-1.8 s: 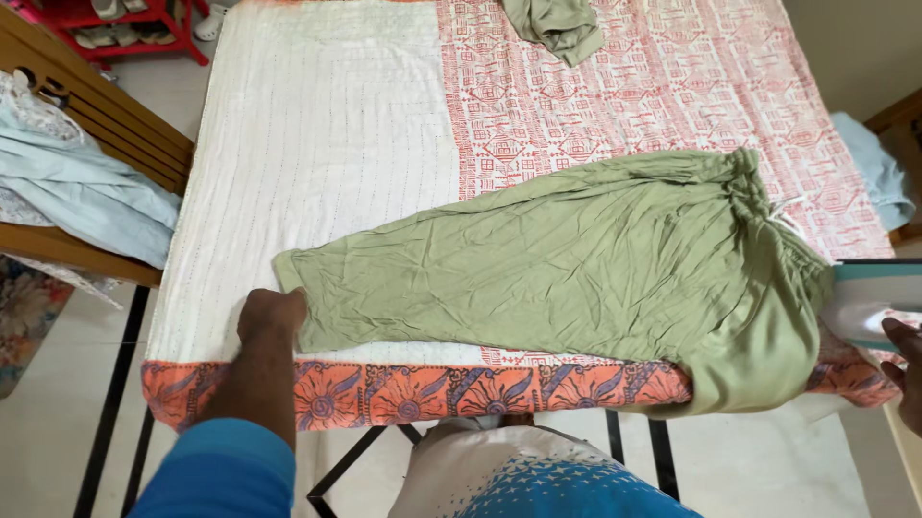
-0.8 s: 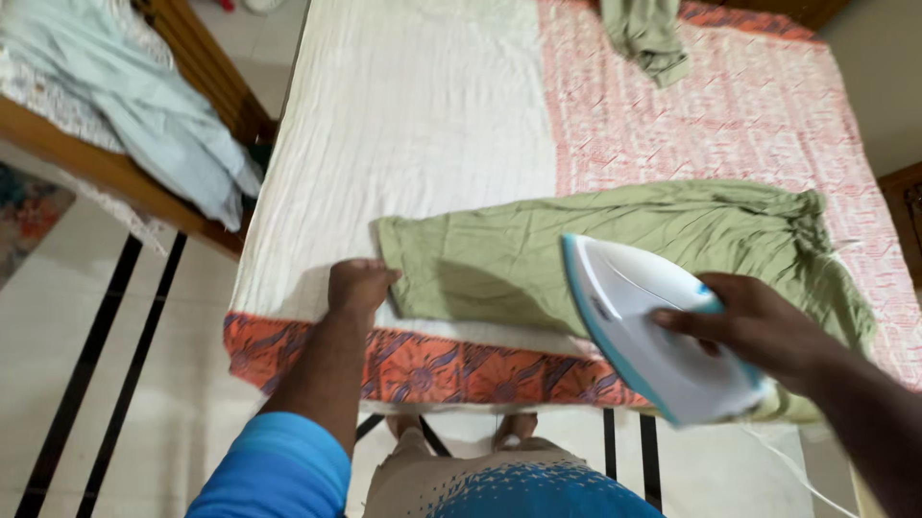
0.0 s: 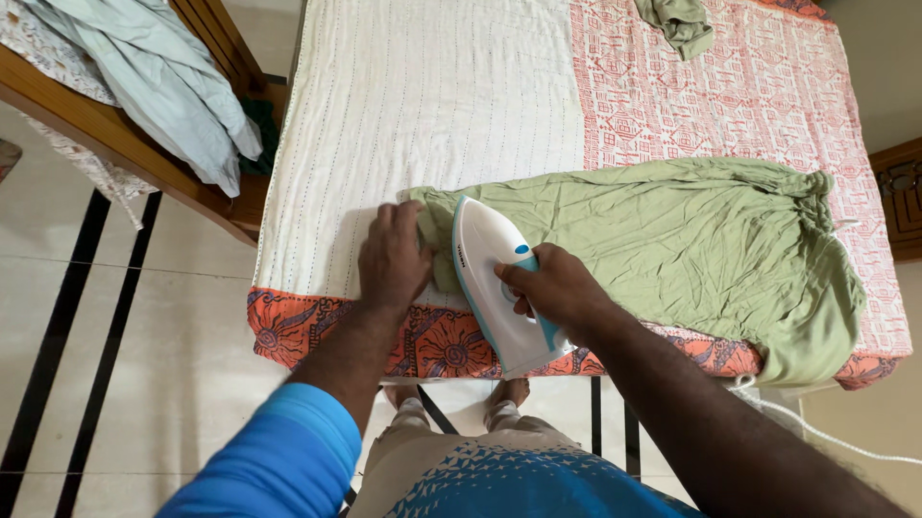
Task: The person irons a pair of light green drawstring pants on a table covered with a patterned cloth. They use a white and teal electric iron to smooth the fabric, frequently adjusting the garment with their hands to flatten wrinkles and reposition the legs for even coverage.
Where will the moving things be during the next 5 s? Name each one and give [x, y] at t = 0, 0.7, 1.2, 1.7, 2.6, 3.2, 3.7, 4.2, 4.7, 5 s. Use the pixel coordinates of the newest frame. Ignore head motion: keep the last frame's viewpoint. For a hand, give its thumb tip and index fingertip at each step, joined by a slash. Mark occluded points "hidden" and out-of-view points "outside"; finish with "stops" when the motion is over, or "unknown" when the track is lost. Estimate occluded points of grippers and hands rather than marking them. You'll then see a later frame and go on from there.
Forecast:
white and teal electric iron: [504, 285] [498, 287] [474, 270] [477, 256] [477, 238] [509, 73] [515, 67] [504, 69] stops
light green drawstring pants: [655, 248] [658, 241] [648, 241] [643, 236] [646, 225] [567, 233] [585, 215] [569, 212] [562, 224] [559, 219]
left hand: [432, 244]/[417, 213] [429, 254]/[418, 196] [428, 250]/[418, 186] [451, 292]/[440, 282] [472, 307]/[460, 301] [449, 301]/[426, 306] [429, 280]/[418, 286] [428, 274]/[424, 271] [410, 265]/[400, 282] [412, 270]/[401, 279]
right hand: [498, 269]/[518, 283] [500, 283]/[521, 296] [483, 265]/[508, 278] [486, 246]/[511, 260] [497, 231]/[516, 247] [541, 45]/[573, 20] [528, 111]/[533, 87] [436, 200]/[431, 173] [387, 185]/[396, 173] [392, 175]/[396, 168]

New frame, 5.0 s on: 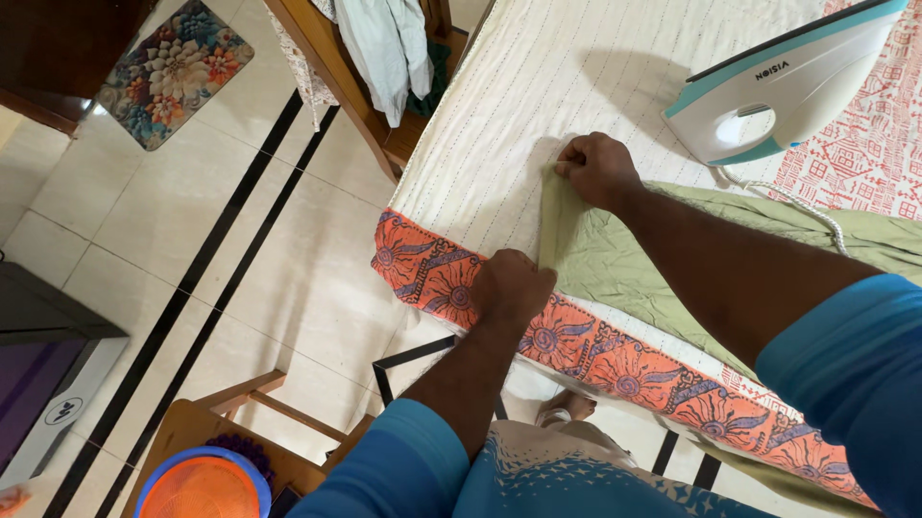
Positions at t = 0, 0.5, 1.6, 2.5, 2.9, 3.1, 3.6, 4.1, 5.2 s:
white and teal electric iron: [785, 82] [785, 82] [785, 82] [676, 307] [620, 285] [621, 271] [616, 261] [602, 255] [607, 282]
light green drawstring pants: [785, 295] [788, 291] [862, 321] stops
left hand: [550, 275]/[533, 279] [557, 286]/[521, 243] [551, 303]/[564, 176] [558, 312]/[560, 186] [552, 313]/[561, 189] [556, 313]/[562, 188] [548, 311]/[552, 181] [530, 241]/[538, 178] [517, 301]/[510, 303]
right hand: [559, 169]/[566, 163] [559, 180]/[581, 171] [779, 198]/[850, 198] [653, 286]/[665, 306] [604, 257]/[620, 280] [603, 240]/[623, 263] [596, 227]/[612, 257] [583, 219]/[599, 253] [587, 246]/[603, 276]

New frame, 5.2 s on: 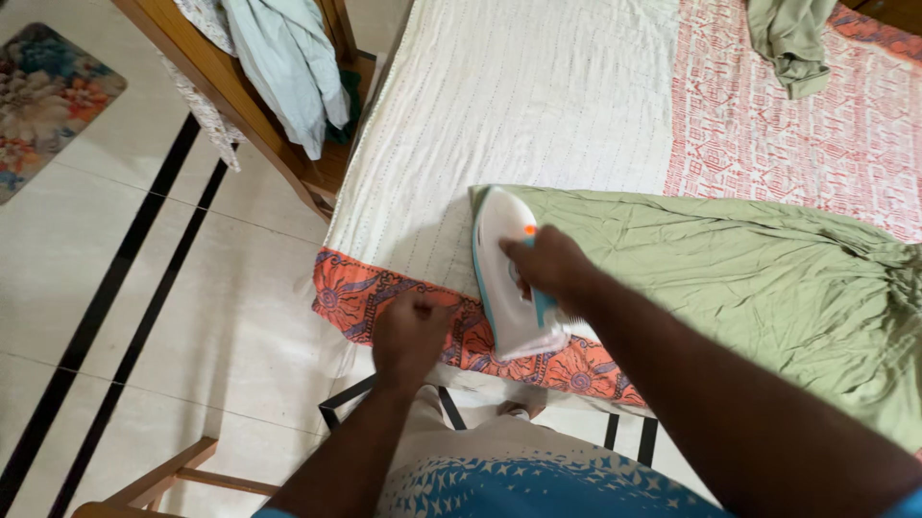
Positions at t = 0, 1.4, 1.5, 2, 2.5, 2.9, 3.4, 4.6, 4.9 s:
white and teal electric iron: [516, 273] [557, 397] [584, 396] [530, 329] [515, 310] [516, 307] [508, 288] [589, 332] [594, 282]
light green drawstring pants: [720, 285] [720, 285] [720, 285] [720, 285] [720, 285] [720, 285] [720, 285] [714, 320] [709, 324]
left hand: [439, 303]/[433, 307] [425, 258]/[416, 235] [467, 283]/[456, 240] [472, 313]/[463, 241] [463, 305]/[447, 230] [460, 300]/[446, 230] [459, 297]/[448, 230] [464, 314]/[445, 323] [469, 303]/[451, 311]
right hand: [499, 243]/[517, 269] [544, 374]/[563, 383] [566, 367]/[587, 382] [514, 294]/[536, 315] [496, 280]/[529, 288] [497, 279]/[532, 288] [489, 258]/[524, 268] [577, 325]/[599, 320] [598, 293]/[610, 269]

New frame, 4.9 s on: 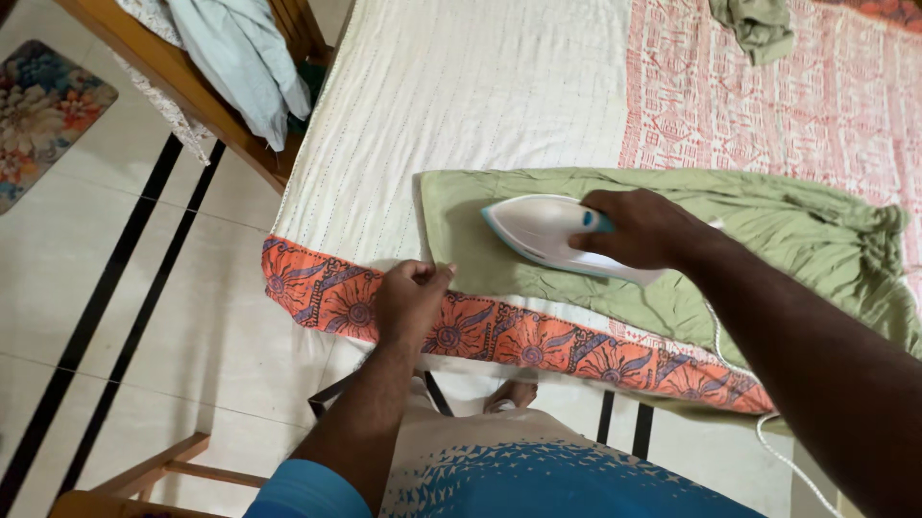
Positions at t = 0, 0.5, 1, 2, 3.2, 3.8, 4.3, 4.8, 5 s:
white and teal electric iron: [573, 237] [579, 227] [533, 207] [519, 183] [786, 305] [760, 92] [726, 92] [738, 101] [738, 101]
light green drawstring pants: [689, 266] [705, 249] [681, 235] [693, 232] [672, 283] [672, 283] [672, 283] [672, 283] [680, 294]
left hand: [451, 269]/[436, 280] [467, 236]/[452, 189] [430, 169]/[423, 170] [436, 157]/[426, 161] [497, 208]/[494, 165] [532, 246]/[509, 179] stops
right hand: [576, 246]/[590, 223] [552, 232]/[582, 214] [507, 227]/[535, 203] [505, 187]/[545, 174] [800, 293]/[811, 323] [749, 112]/[761, 96] [701, 105]/[716, 88] [772, 241]/[780, 221] [786, 237]/[783, 229]

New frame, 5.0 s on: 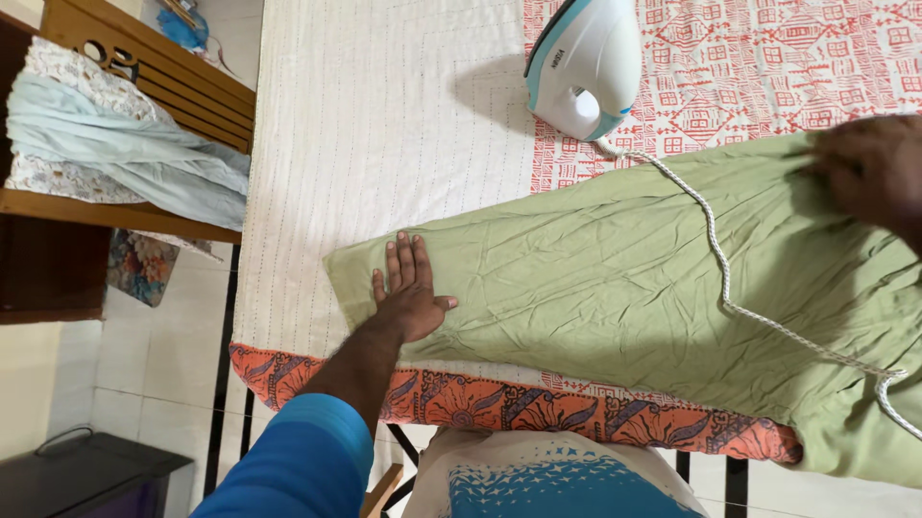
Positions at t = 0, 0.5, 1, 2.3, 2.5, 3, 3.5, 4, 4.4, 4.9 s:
white and teal electric iron: [583, 62] [583, 62] [583, 62] [583, 62] [568, 89] [558, 80] [597, 48] [588, 44] stops
light green drawstring pants: [684, 273] [665, 262] [659, 276] [615, 268] [615, 268] [615, 268] [615, 268] [615, 268] [584, 271] [529, 279]
left hand: [454, 299]/[415, 237] [449, 298]/[410, 232] [445, 214]/[441, 215] [509, 266]/[496, 232] [517, 244]/[496, 206] [516, 246]/[495, 204] [511, 248]/[495, 205] [488, 250]/[466, 209] [401, 291]/[361, 262] [328, 259]/[316, 259]
right hand: [821, 156]/[813, 146] [776, 103]/[782, 101] [714, 121]/[738, 113] [614, 158]/[628, 108] [608, 149]/[609, 105] [574, 127]/[583, 86] [620, 69]/[633, 45] [546, 152]/[555, 134] [473, 189]/[483, 179] [477, 194]/[489, 183]

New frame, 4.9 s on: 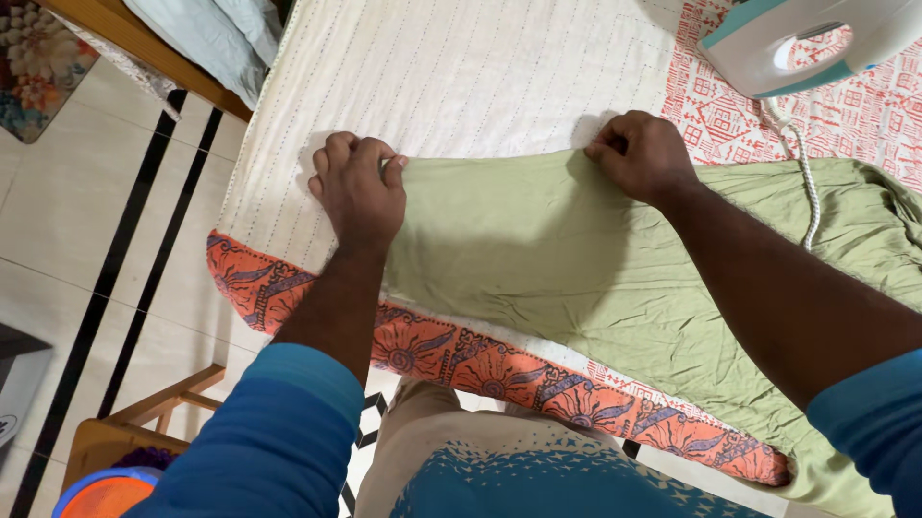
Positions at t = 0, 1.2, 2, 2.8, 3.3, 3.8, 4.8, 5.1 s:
white and teal electric iron: [807, 32] [807, 32] [807, 32] [752, 61] [725, 75] [693, 102] [604, 177] [601, 174]
light green drawstring pants: [706, 281] [662, 231] [654, 246] [647, 231] [702, 234] stops
left hand: [401, 162]/[388, 157] [442, 128]/[508, 107] [400, 119]/[455, 98] [535, 105]/[569, 125] [506, 133]/[566, 130] [504, 137]/[579, 132] [518, 136]/[601, 133] [517, 132]/[600, 134]
right hand: [590, 155]/[605, 149] [572, 128]/[615, 138] [581, 130]/[617, 154] [669, 120]/[678, 130] [812, 159]/[844, 139] unknown

